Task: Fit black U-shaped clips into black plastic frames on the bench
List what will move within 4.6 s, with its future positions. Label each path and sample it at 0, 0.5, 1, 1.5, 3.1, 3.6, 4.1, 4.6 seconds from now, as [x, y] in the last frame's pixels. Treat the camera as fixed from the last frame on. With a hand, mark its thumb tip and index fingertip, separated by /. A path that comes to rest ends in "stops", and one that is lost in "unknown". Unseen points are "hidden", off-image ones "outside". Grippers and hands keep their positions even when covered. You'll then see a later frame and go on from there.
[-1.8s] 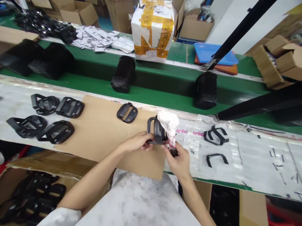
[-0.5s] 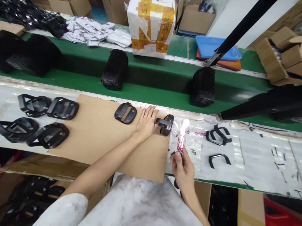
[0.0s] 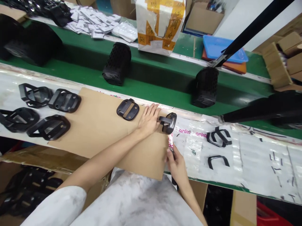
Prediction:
black plastic frame with clip: [168, 123] [171, 123] [171, 124] [171, 124] [158, 154] [163, 161] [164, 166] [172, 170]
hammer with white-wrapped head: [171, 149] [179, 148] [181, 148] [175, 149] [183, 143] stops
left hand: [157, 121]/[161, 109] [158, 121]/[161, 109] [158, 122]/[161, 109] [160, 121]/[161, 109] [165, 135]/[157, 143] [151, 144]/[155, 152] [152, 143]/[154, 162] [162, 156]/[162, 157]
right hand: [169, 149]/[167, 144] [175, 147]/[171, 146] [178, 147]/[173, 153] [175, 148]/[170, 151] [170, 152]/[166, 138] [170, 146]/[165, 138] [161, 146]/[158, 138] [163, 147]/[161, 143]

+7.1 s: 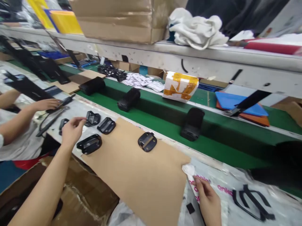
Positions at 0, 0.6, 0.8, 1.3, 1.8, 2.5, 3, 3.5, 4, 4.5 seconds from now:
black plastic frame: [147, 141] [149, 135] [148, 145] [162, 168] [170, 171] [177, 185] [185, 194] [185, 193] [182, 191] [188, 196]
hammer with white-wrapped head: [196, 190] [204, 204] stops
black U-shaped clip: [248, 203] [259, 201] [259, 203] [223, 192] [182, 171] [178, 176] [185, 187] [186, 186] [183, 185] [189, 192]
left hand: [85, 121]/[86, 121] [146, 133]/[144, 133] [149, 143]/[149, 141] [168, 171]/[161, 174] unknown
right hand: [196, 178]/[193, 178] [245, 202]/[239, 201] [237, 196]/[236, 197] [225, 192]/[224, 198] [177, 192]/[168, 182] [182, 193]/[188, 171] [178, 193]/[182, 168] [176, 195]/[185, 170] [172, 195]/[181, 170] [185, 201]/[185, 172]

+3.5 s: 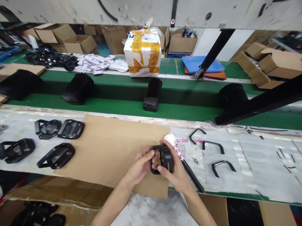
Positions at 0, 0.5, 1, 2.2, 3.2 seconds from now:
black plastic frame: [166, 159] [163, 159] [168, 161] [153, 137] [160, 136]
hammer with white-wrapped head: [182, 159] [182, 159] [182, 159] [182, 159] [161, 161]
black U-shaped clip: [154, 159] [150, 160] [155, 163] [145, 131] [151, 134]
left hand: [155, 150]/[155, 155] [148, 147]/[150, 155] [152, 150]/[155, 159] [147, 134]/[148, 136] [148, 135]/[146, 122]
right hand: [158, 165]/[162, 141] [155, 167]/[158, 143] [164, 167]/[163, 143] [162, 156]/[166, 139] [166, 160]/[167, 170]

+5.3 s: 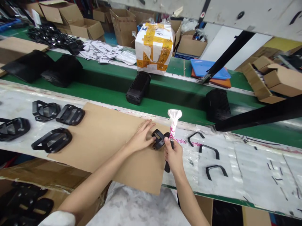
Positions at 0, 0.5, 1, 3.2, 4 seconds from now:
black plastic frame: [161, 141] [162, 134] [163, 134] hidden [166, 148]
hammer with white-wrapped head: [171, 139] [174, 157] [169, 160] [175, 158] [176, 164]
left hand: [153, 137]/[155, 124] [154, 129]/[157, 119] [154, 129]/[157, 119] unknown
right hand: [165, 136]/[167, 145] [172, 158]/[165, 164] [170, 156]/[165, 167] [170, 157]/[170, 163] [169, 156]/[173, 163]

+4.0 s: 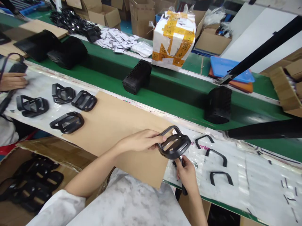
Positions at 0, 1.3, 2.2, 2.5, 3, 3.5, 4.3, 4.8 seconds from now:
black plastic frame: [175, 146] [163, 123] [153, 127] [157, 125] [159, 128] [159, 128] [163, 127] [164, 127]
hammer with white-wrapped head: [181, 163] [181, 157] [180, 157] [184, 158] [166, 158] [164, 158] [167, 153] [173, 151]
black U-shaped clip: [169, 131] [152, 116] [148, 120] [152, 122] [153, 125] [153, 124] [157, 125] [158, 124]
left hand: [167, 137]/[156, 147] [161, 126]/[157, 128] [150, 120]/[153, 114] [151, 121]/[154, 112] [151, 125]/[153, 114] [150, 124]/[153, 114] [152, 126]/[152, 113] [153, 126]/[152, 113]
right hand: [174, 155]/[177, 162] [174, 154]/[175, 160] [175, 154]/[176, 162] [182, 153]/[176, 159] [169, 149]/[159, 156] [166, 149]/[160, 159] [166, 148]/[163, 156] [171, 148]/[169, 156]

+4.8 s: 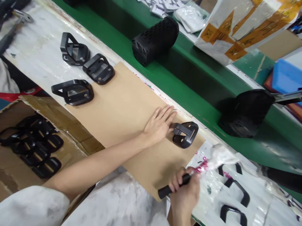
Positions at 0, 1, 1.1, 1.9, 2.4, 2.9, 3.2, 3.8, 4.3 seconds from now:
black plastic frame: [185, 135] [185, 133] [185, 134] [184, 183] outside [192, 223] [192, 221] outside outside
hammer with white-wrapped head: [194, 172] [183, 169] [199, 172] [196, 168] [194, 170] [215, 177] stops
black U-shaped clip: [179, 128] [177, 126] [177, 126] [165, 164] [175, 190] [177, 177] [178, 180] [182, 199] [187, 207]
left hand: [172, 127]/[176, 112] [171, 126]/[176, 112] [171, 126]/[176, 112] [188, 147]/[187, 148] [227, 207]/[210, 180] [217, 191]/[213, 180] [189, 174]/[190, 166] [192, 183]/[180, 197] [172, 206]/[192, 203]
right hand: [193, 167]/[182, 172] [178, 161]/[176, 169] [191, 165]/[183, 172] [191, 167]/[190, 165] [191, 167]/[189, 165] [198, 199]/[212, 178] [198, 183]/[197, 174] [197, 186]/[199, 175] [199, 191]/[197, 182]

